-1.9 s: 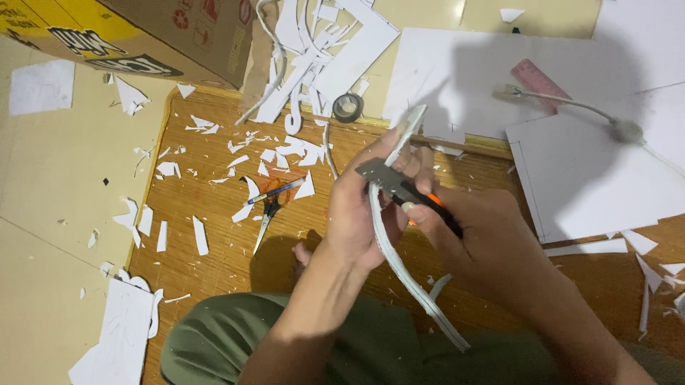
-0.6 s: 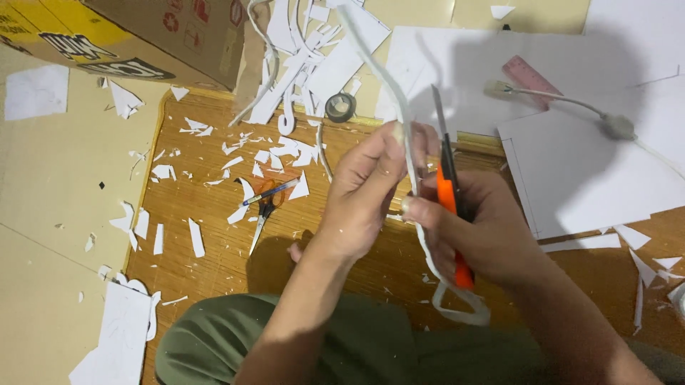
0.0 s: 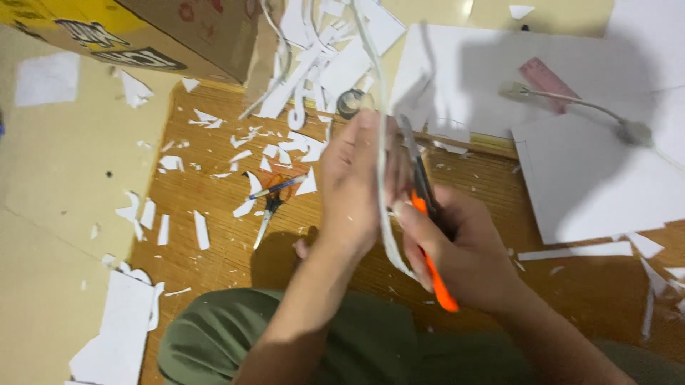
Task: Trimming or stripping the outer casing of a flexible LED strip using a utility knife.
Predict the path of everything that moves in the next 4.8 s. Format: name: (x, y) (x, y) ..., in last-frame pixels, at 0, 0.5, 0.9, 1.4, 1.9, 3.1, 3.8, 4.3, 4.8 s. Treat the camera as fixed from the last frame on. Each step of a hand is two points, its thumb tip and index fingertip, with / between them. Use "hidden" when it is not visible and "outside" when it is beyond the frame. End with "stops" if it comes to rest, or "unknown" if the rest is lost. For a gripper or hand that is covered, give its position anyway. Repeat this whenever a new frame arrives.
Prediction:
white flexible LED strip: (382, 166) (364, 172) (378, 172) (384, 175) (388, 176) (411, 164) (426, 152) (419, 164) (381, 175)
orange and black utility knife: (424, 209) (412, 211) (416, 215) (421, 215) (425, 221) (461, 174) (493, 174) (457, 184) (472, 188)
left hand: (369, 116)/(400, 144) (377, 140)/(374, 154) (402, 164)/(400, 175) (402, 166)/(408, 174) (404, 162)/(417, 169) (415, 133)/(429, 136) (405, 127)/(419, 119) (408, 138)/(425, 147) (371, 142)/(384, 161)
right hand: (403, 218)/(397, 224) (419, 214)/(426, 223) (425, 215)/(429, 217) (424, 223)/(423, 199) (432, 228)/(418, 208) (432, 192)/(427, 190) (451, 186)/(451, 191) (439, 187)/(422, 207) (461, 207)/(434, 221)

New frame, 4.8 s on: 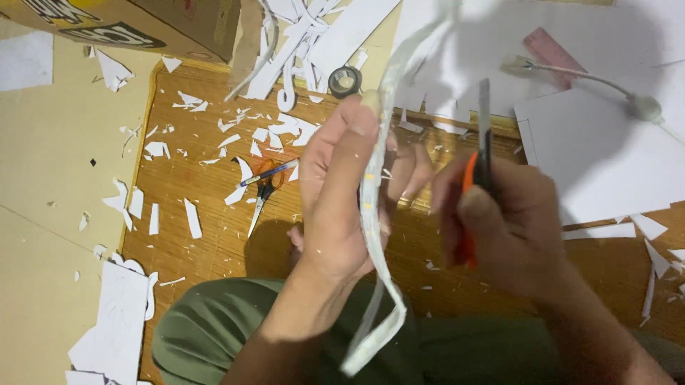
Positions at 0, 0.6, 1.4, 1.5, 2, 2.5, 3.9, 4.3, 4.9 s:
white flexible LED strip: (377, 160) (381, 169) (378, 171) (378, 172) (375, 174) (375, 182) (384, 168) (416, 172) (391, 168)
orange and black utility knife: (477, 173) (455, 152) (446, 157) (447, 156) (438, 171) (438, 185) (471, 186) (490, 164) (533, 153)
left hand: (366, 124)/(381, 145) (386, 121)/(391, 165) (385, 122)/(389, 150) (380, 126)/(386, 147) (383, 127)/(406, 117) (386, 122)/(415, 113) (379, 123)/(417, 111) (405, 134)/(430, 146) (395, 120)/(428, 134)
right hand: (466, 194)/(435, 209) (456, 174)/(441, 180) (449, 175)/(441, 208) (448, 173)/(441, 210) (431, 185)/(438, 199) (433, 205)/(431, 192) (418, 220)/(425, 189) (437, 186)/(438, 180) (470, 161)/(478, 134)

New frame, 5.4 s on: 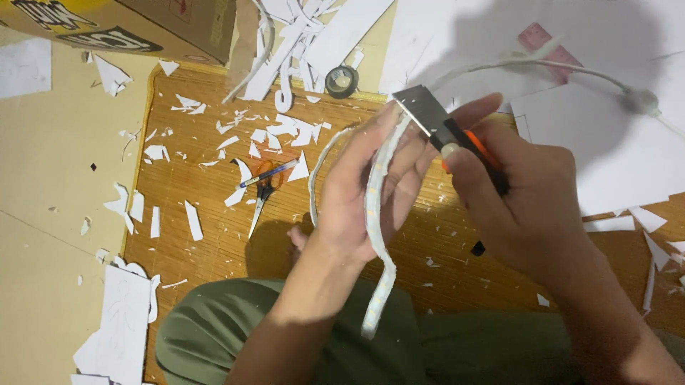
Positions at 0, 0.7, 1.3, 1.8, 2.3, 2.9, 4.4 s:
white flexible LED strip: (380, 169) (377, 169) (378, 169) (379, 170) (374, 186) (377, 180) (365, 158)
orange and black utility knife: (455, 139) (426, 160) (431, 159) (432, 156) (408, 188) (413, 182) (424, 184)
left hand: (388, 116)/(396, 138) (385, 128)/(396, 124) (381, 127)/(402, 114) (381, 130)/(391, 138) (378, 123)/(394, 132) (383, 122)/(407, 132) (358, 107)/(382, 141)
right hand: (459, 160)/(458, 167) (432, 177)/(415, 172) (434, 174)/(421, 172) (439, 171)/(428, 160) (405, 205)/(422, 227) (420, 200)/(424, 208) (419, 190)/(429, 172)

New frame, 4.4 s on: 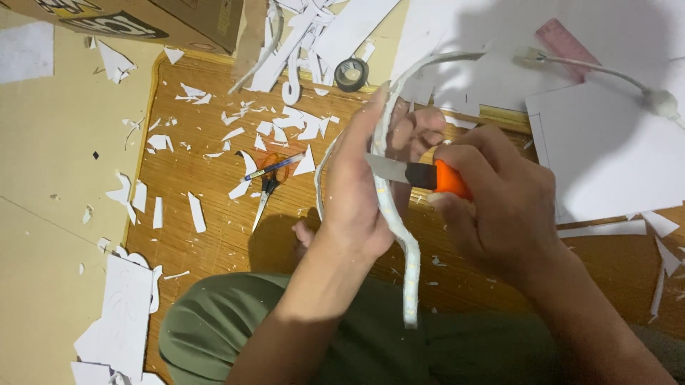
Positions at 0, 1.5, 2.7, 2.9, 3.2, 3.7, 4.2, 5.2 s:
white flexible LED strip: (379, 150) (404, 151) (419, 163) (437, 163) (442, 160) (415, 155) (397, 171) (389, 128)
orange and black utility knife: (437, 178) (446, 179) (444, 172) (458, 163) (470, 157) (473, 140) (517, 107) (465, 178)
left hand: (374, 96)/(398, 132) (380, 116)/(410, 125) (407, 127)/(425, 137) (418, 128)/(447, 143) (430, 123)/(463, 141) (401, 106)/(429, 120) (416, 115)/(411, 163) (348, 71)/(382, 84)
right hand: (432, 184)/(442, 166) (441, 192)/(454, 175) (439, 192)/(440, 176) (449, 176)/(440, 149) (461, 172)/(453, 151) (475, 153)/(454, 147) (503, 108)/(501, 124) (425, 221)/(464, 220)

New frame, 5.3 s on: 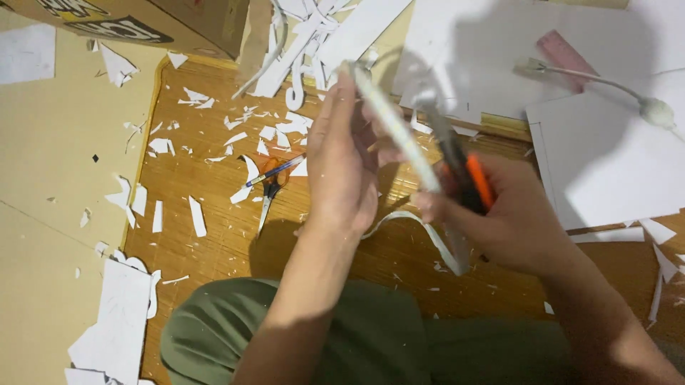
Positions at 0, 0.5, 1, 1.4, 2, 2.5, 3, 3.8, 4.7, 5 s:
white flexible LED strip: (398, 130) (529, 144) (540, 128) (422, 111) (417, 108) (411, 106) (410, 123) (425, 137) (419, 166) (419, 177)
orange and black utility knife: (462, 171) (599, 103) (634, 103) (535, 125) (486, 162) (471, 161) (457, 161) (495, 157) (466, 178) (450, 189)
left hand: (345, 85)/(369, 75) (478, 178)/(490, 181) (473, 158)/(486, 181) (402, 114)/(419, 135) (395, 104)/(410, 130) (389, 102)/(405, 128) (394, 107)/(409, 140) (409, 127)/(430, 99) (385, 121)/(411, 84) (404, 126)/(423, 124)
right hand: (423, 212)/(442, 207) (539, 104)/(555, 51) (578, 84)/(593, 68) (540, 126)/(493, 131) (506, 145)/(471, 193) (487, 152)/(456, 193) (447, 172)/(449, 198) (425, 188)/(454, 163) (440, 206)/(436, 181) (426, 204)/(427, 199)

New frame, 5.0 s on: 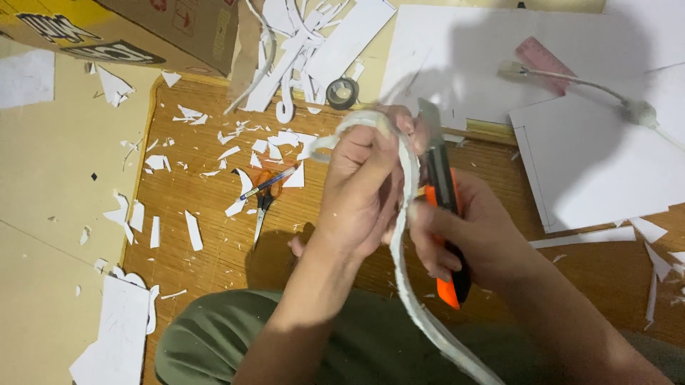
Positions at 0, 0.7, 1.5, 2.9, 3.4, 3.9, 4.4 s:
white flexible LED strip: (409, 187) (381, 187) (387, 188) (402, 161) (399, 167) stops
orange and black utility knife: (442, 198) (417, 219) (415, 211) (420, 203) (412, 223) (412, 209) (408, 219)
left hand: (391, 138)/(410, 135) (366, 124)/(396, 161) (377, 123)/(410, 163) (388, 116)/(420, 142) (392, 115)/(418, 146) (384, 115)/(413, 145) (392, 116)/(420, 146)
right hand: (418, 213)/(420, 208) (422, 207)/(418, 252) (422, 207)/(420, 248) (424, 211)/(426, 240) (415, 224)/(445, 273) (414, 220)/(430, 240) (405, 229)/(430, 251)

